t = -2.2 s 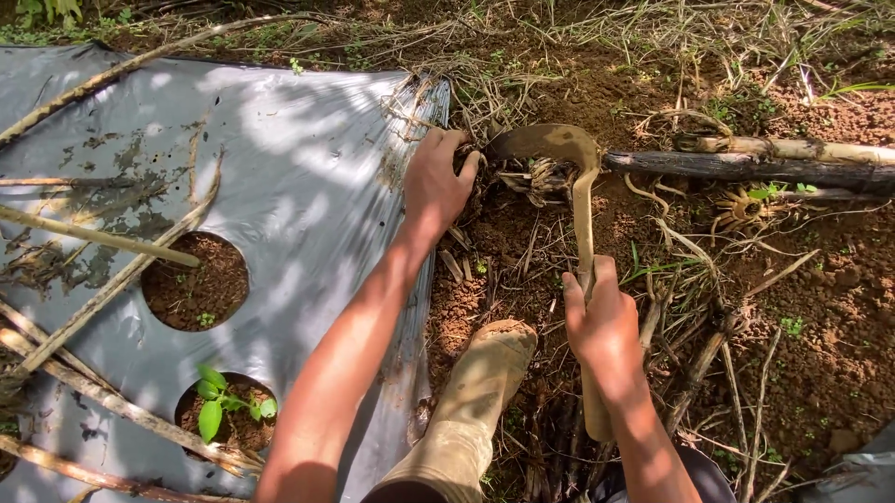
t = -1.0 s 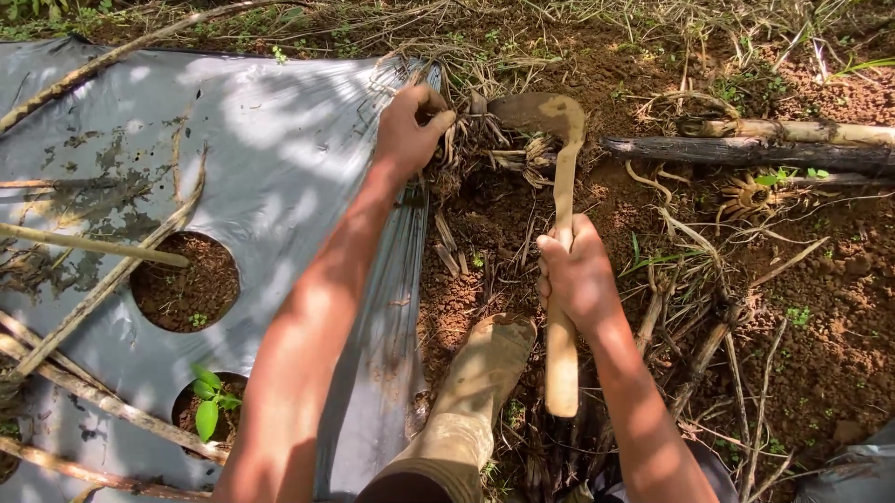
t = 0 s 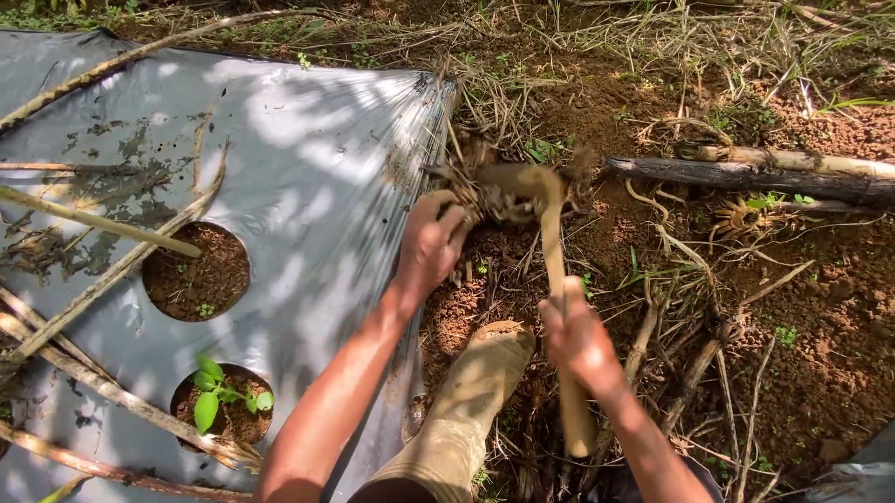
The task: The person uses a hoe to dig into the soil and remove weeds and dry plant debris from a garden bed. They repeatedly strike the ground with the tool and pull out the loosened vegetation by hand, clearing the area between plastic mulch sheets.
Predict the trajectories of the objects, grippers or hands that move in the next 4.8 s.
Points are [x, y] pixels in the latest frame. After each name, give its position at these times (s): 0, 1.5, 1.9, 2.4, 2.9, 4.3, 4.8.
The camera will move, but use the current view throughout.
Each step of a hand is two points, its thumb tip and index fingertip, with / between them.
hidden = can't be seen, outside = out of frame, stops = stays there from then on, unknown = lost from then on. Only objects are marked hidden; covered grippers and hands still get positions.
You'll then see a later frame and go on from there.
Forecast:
sickle with wooden handle: [552, 251] [803, 274] [612, 260] [683, 301] [614, 271] outside outside
clump of dry roots and husks: [489, 196] [651, 90] [515, 173] [533, 189] stops
pale corn stalk with root end: [642, 342] [642, 342] [642, 342] [642, 342] [642, 342] [676, 417] [648, 440]
left hand: [462, 220]/[468, 215] [627, 95]/[609, 101] [461, 166]/[450, 161] [461, 230]/[464, 177] [476, 225]/[477, 165] [651, 367]/[676, 354] [620, 396]/[666, 374]
right hand: [564, 297]/[570, 278] [713, 322]/[733, 328] [590, 315]/[600, 315] [626, 346]/[634, 350] [594, 316]/[593, 314] outside outside

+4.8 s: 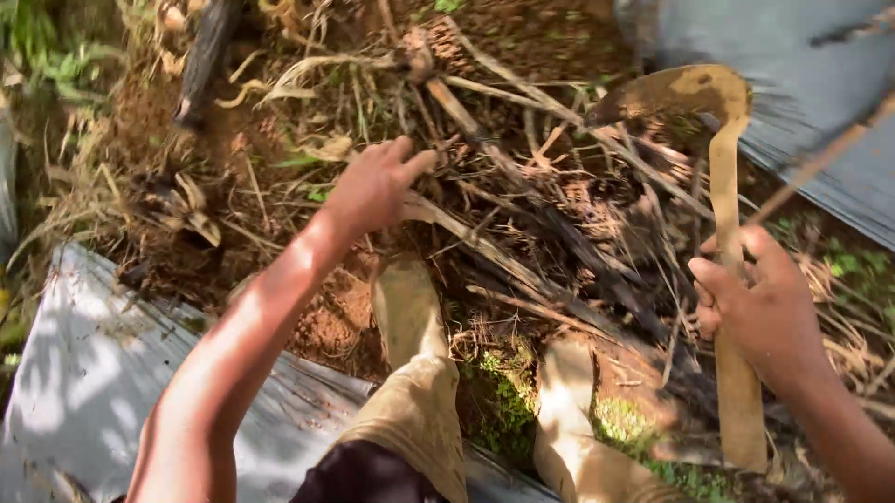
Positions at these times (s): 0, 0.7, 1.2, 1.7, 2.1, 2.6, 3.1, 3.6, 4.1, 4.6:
sickle with wooden handle: [726, 210] outside outside outside [829, 490] [628, 360] [630, 347] [599, 264] [708, 309] [535, 300]
pale corn stalk with root end: [454, 226] [483, 332] [205, 355] [182, 216] [513, 261] [540, 301] [482, 203] [482, 201] [471, 215] [491, 257]
left hand: [435, 214]/[437, 153] [447, 277]/[421, 227] [204, 254]/[76, 185] [162, 164]/[185, 177] [482, 260]/[478, 238] [518, 311]/[512, 276] [462, 214]/[464, 199] [456, 227]/[456, 202] [446, 225]/[443, 209] [465, 236]/[491, 216]
right hand: [698, 259]/[702, 261] outside outside outside outside/[727, 468] [602, 396]/[605, 376] [609, 394]/[603, 360] [573, 309]/[572, 303] [624, 320]/[613, 322] [519, 321]/[513, 332]

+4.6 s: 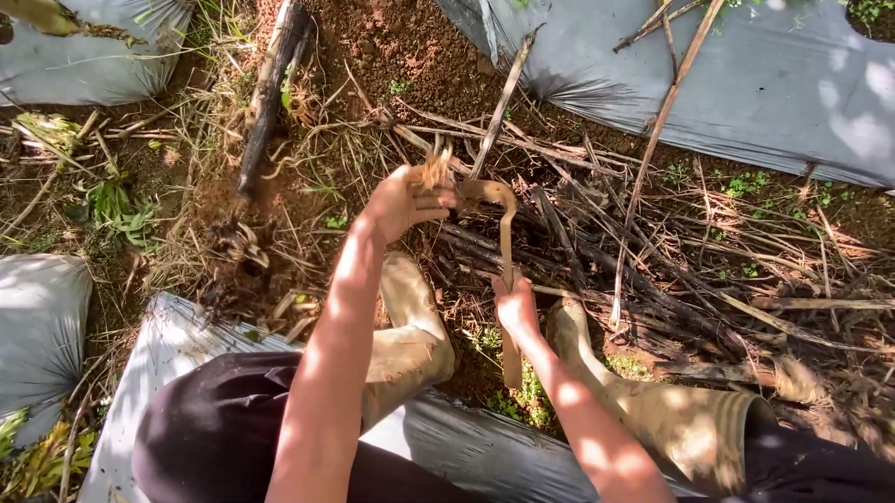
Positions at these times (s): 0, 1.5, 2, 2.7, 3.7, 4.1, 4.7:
sickle with wooden handle: [506, 258] [546, 214] [445, 184] [412, 186] [446, 159] [449, 166] [465, 250]
pale corn stalk with root end: [436, 170] [390, 94] [329, 166] [342, 180] [247, 191] [257, 186] [257, 186]
thin brown stalk piece: hidden hidden [338, 128] [342, 175] [247, 187] stops
long dark corn stalk with roots: [468, 170] [468, 170] [468, 170] [468, 170] [468, 170] [372, 133] [401, 243]
left hand: [425, 178]/[443, 174] [383, 113]/[364, 123] [333, 189]/[315, 191] [341, 210]/[328, 209] [310, 154]/[289, 145] [360, 144]/[350, 117] [347, 143]/[340, 136]
right hand: [499, 279]/[497, 289] [516, 245]/[515, 249] [440, 217]/[449, 227] [409, 216]/[424, 203] [433, 185]/[446, 187] [440, 181]/[445, 192] [477, 277]/[479, 275]

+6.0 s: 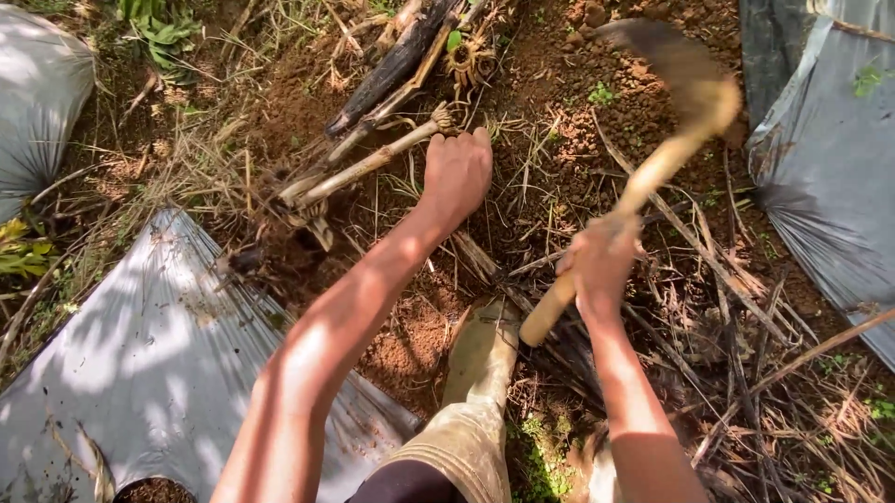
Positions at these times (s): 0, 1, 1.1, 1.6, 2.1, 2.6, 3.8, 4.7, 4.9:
sickle with wooden handle: [643, 182] [564, 228] [585, 225] [632, 213] [643, 226] [638, 213] [624, 230] [621, 224] [690, 216]
bunch of dry grassy weeds: [482, 154] [478, 165] [471, 168] [463, 167] [523, 144] [532, 146] [513, 149] stops
left hand: [484, 156]/[473, 149] [482, 189]/[472, 186] [475, 198]/[466, 195] [470, 192]/[432, 166] [566, 139]/[524, 129] [539, 145]/[535, 147] [515, 157]/[514, 156] [512, 167]/[508, 168] [515, 164]/[506, 165]
right hand: [601, 226]/[596, 214] [559, 266]/[552, 252] [572, 258]/[571, 248] [602, 245]/[599, 242] [612, 258]/[631, 245] [624, 242]/[622, 234] [603, 258]/[601, 250] [600, 255]/[600, 244] [632, 246]/[625, 237]

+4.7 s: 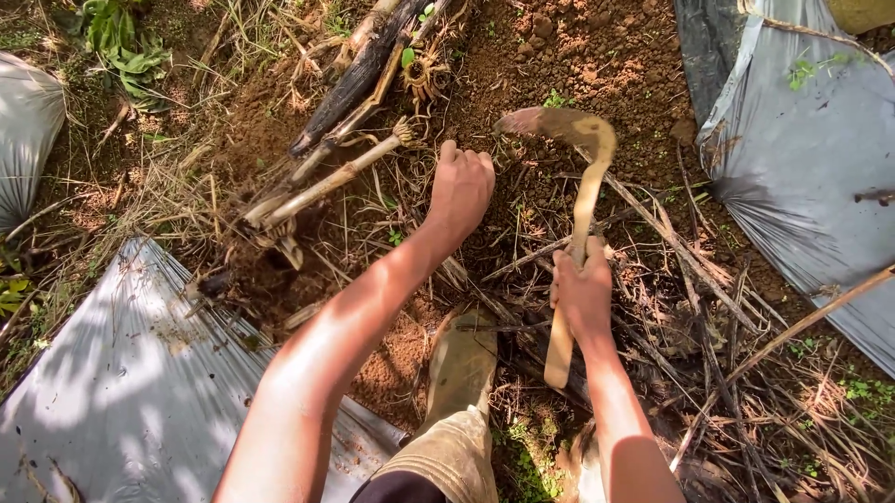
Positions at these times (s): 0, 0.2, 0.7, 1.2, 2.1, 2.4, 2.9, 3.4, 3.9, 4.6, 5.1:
sickle with wooden handle: [582, 224] [643, 212] [617, 221] [579, 238] [602, 250] [614, 259] [625, 266] [609, 266] [558, 250] [537, 252] [593, 247]
long dark corn stalk with roots: [492, 305] [492, 305] [492, 305] [492, 305] [492, 305] [492, 305] [492, 305] [492, 305] [492, 305] [492, 305] [524, 262]
bunch of dry grassy weeds: [473, 165] [468, 161] [472, 162] [402, 166] [486, 190] [487, 178] [482, 203] [327, 85] [327, 120] stops
left hand: [475, 174]/[471, 176] [477, 171]/[468, 172] [483, 175]/[475, 175] [384, 129]/[343, 104] [504, 247]/[505, 227] [506, 226]/[513, 187] [486, 221]/[506, 204] [346, 131]/[321, 56] [372, 177]/[379, 166] [423, 250]/[406, 221] [500, 212]/[486, 159]
right hand: [563, 255]/[564, 244] [592, 244]/[585, 235] [580, 260]/[582, 257] [549, 269]/[551, 269] [569, 288]/[571, 279] [582, 295]/[583, 284] [593, 302]/[593, 294] [576, 305]/[584, 306] [533, 290]/[538, 289] [533, 293]/[536, 291] [570, 288]/[572, 285]

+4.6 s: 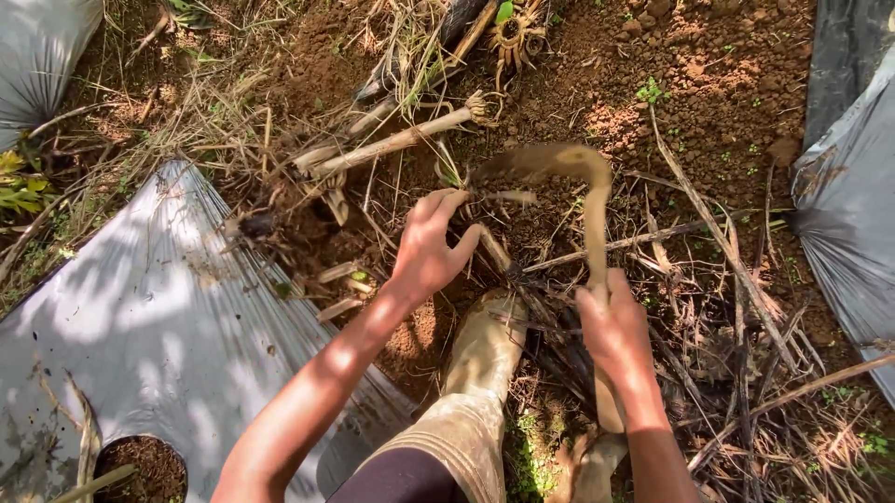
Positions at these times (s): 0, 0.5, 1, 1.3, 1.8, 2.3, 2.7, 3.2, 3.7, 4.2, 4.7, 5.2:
sickle with wooden handle: [596, 251] [662, 258] [698, 270] [635, 266] [580, 278] [566, 284] [643, 266] [622, 267] [647, 278] [605, 281] [584, 286] [587, 289]
long dark corn stalk with roots: [529, 293] [588, 261] [605, 243] stops
small green weed: [444, 214] [444, 214] [444, 214] [444, 214] [444, 214] [444, 214] [444, 214] [450, 218] [406, 122] [424, 116] stops
left hand: [477, 228]/[464, 194] [568, 202]/[565, 143] [530, 204]/[546, 149] [451, 194]/[448, 180] [461, 241]/[453, 248] [445, 241]/[442, 255] [432, 231]/[425, 235] [448, 233]/[426, 220] [406, 130]/[405, 155] [479, 251]/[454, 216] [430, 224]/[448, 213] [406, 227]/[360, 187]
right hand: [584, 294]/[585, 291] [628, 295]/[629, 293] [649, 308]/[653, 301] [600, 307]/[607, 308] [580, 318]/[584, 313] [577, 328]/[581, 315] [619, 313]/[621, 308] [589, 310]/[593, 311] [607, 313]/[616, 315] [574, 319]/[582, 320] [553, 330]/[558, 331] [556, 342]/[561, 333]

